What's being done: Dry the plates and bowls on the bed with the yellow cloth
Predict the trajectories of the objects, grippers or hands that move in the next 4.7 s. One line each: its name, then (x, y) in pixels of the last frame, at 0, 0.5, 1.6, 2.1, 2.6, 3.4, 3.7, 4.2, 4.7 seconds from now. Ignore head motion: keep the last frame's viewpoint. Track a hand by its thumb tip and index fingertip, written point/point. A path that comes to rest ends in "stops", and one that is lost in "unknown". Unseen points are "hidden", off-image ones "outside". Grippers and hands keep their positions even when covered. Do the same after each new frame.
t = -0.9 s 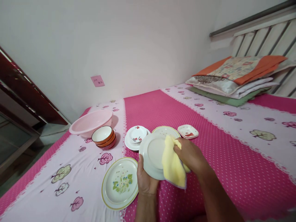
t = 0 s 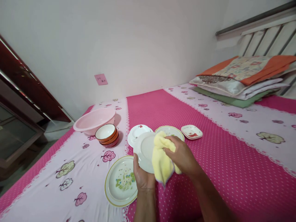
yellow cloth: (163, 158) (164, 175) (168, 153) (173, 160) (167, 176) (155, 181) (156, 173) (163, 157) (171, 158)
white plate with red rim: (150, 152) (146, 151) (162, 153) (151, 151) (143, 150) (157, 147) (159, 147) (159, 152) (155, 151)
left hand: (137, 152)/(146, 144) (131, 153)/(138, 144) (148, 152)/(156, 146) (134, 152)/(142, 143) (126, 153)/(134, 143) (143, 151)/(153, 152) (147, 152)/(156, 149) (147, 150)/(158, 145) (138, 150)/(147, 143)
right hand: (166, 148)/(163, 139) (168, 165)/(157, 161) (172, 143)/(168, 134) (174, 148)/(170, 143) (166, 163)/(157, 156) (156, 166)/(145, 159) (157, 158)/(149, 150) (166, 146)/(162, 139) (174, 147)/(172, 142)

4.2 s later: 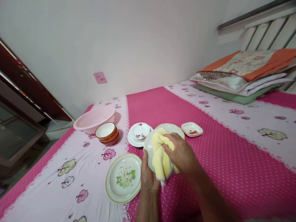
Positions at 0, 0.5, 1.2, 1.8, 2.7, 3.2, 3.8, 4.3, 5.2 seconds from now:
yellow cloth: (162, 155) (171, 156) (170, 175) (165, 183) (165, 177) stops
white plate with red rim: (159, 150) (154, 149) (137, 147) (138, 146) (146, 142) (142, 140) (141, 141) (149, 137) (172, 136)
left hand: (146, 148)/(158, 143) (138, 148)/(146, 141) (119, 152)/(124, 143) (121, 152)/(125, 143) (132, 146)/(135, 138) (139, 149)/(139, 148) (134, 147)/(135, 139) (140, 145)/(141, 136) (131, 149)/(133, 143)
right hand: (166, 144)/(162, 137) (174, 144)/(172, 139) (168, 159)/(163, 153) (161, 154)/(156, 155) (152, 143)/(150, 140) (146, 155)/(138, 149) (163, 140)/(161, 131) (166, 137)/(167, 140) (182, 137)/(181, 140)

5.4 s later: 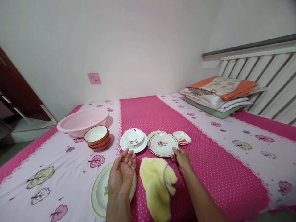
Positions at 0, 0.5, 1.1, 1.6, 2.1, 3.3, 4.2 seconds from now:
left hand: (124, 155)/(126, 150) (123, 156)/(125, 151) (124, 156)/(127, 151) (126, 156)/(129, 151) (127, 157)/(132, 154) outside outside
right hand: (171, 146)/(170, 149) (172, 147)/(171, 148) (168, 152)/(170, 149) (169, 151)/(172, 146) (170, 148)/(172, 148) (172, 166)/(172, 163) (173, 165)/(173, 161)

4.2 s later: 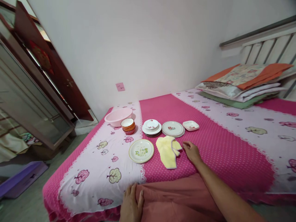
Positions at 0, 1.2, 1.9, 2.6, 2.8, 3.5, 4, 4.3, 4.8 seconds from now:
yellow cloth: (168, 150) (163, 149) (163, 148) (163, 149) (163, 149) (164, 158) (166, 154) (165, 151) (164, 151)
yellow-rimmed plate with green flowers: (141, 150) (141, 150) (140, 151) (140, 149) (142, 146) (155, 137) (150, 142) (140, 140) (140, 139)
right hand: (181, 142)/(182, 140) (162, 155)/(163, 143) (163, 155)/(163, 145) (163, 154)/(163, 145) (164, 155)/(163, 145) (163, 154)/(164, 144) (161, 158)/(163, 144) (168, 147)/(169, 141) (168, 144)/(170, 142)

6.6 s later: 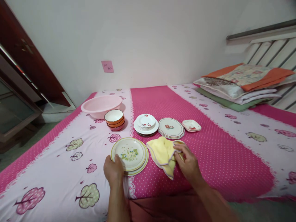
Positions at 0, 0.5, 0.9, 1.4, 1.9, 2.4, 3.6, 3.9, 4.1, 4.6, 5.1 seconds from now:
yellow cloth: (163, 154) (169, 156) (168, 156) (170, 156) (181, 144) (172, 150) (177, 161) (173, 160) (176, 161) (178, 163) (182, 164)
left hand: (115, 155)/(116, 159) (116, 153)/(118, 155) (116, 154)/(114, 152) (162, 159)/(158, 162) (152, 146)/(151, 146) (161, 163)/(157, 153) (161, 167)/(158, 166) (158, 167)/(163, 162) (155, 161)/(160, 162) (159, 166)/(154, 173) (159, 173)/(157, 165)
right hand: (175, 152)/(173, 148) (194, 148)/(193, 145) (183, 150)/(185, 145) (185, 148)/(182, 148) (199, 139)/(199, 139) (193, 146)/(195, 139) (202, 163)/(202, 164) (187, 158)/(182, 155) (197, 153)/(192, 153) (207, 167)/(206, 165) (201, 155)/(199, 151)

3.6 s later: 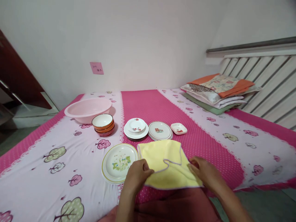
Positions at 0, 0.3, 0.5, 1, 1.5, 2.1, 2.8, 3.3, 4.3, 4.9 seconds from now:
yellow cloth: (166, 164) (163, 164) (165, 164) (167, 167) (171, 167) (160, 159) (166, 161) (166, 161) (164, 164) (158, 163)
yellow-rimmed plate with green flowers: (121, 162) (121, 162) (121, 162) (121, 162) (121, 162) (121, 162) (121, 163) (120, 161) (128, 151) (127, 150)
left hand: (151, 172)/(148, 172) (148, 172)/(153, 166) (145, 167)/(150, 168) (149, 172)/(144, 180) (149, 179)/(147, 170) (146, 168)/(146, 172) (104, 162)/(103, 166) (100, 159)/(99, 161) (122, 157)/(122, 147) (120, 156)/(122, 146)
right hand: (188, 165)/(188, 165) (176, 161)/(171, 159) (184, 156)/(179, 155) (192, 168)/(192, 166) (187, 157)/(186, 153) (151, 166)/(147, 161) (136, 160)/(134, 153) (136, 158)/(134, 152) (161, 148)/(162, 150) (155, 157)/(151, 155)

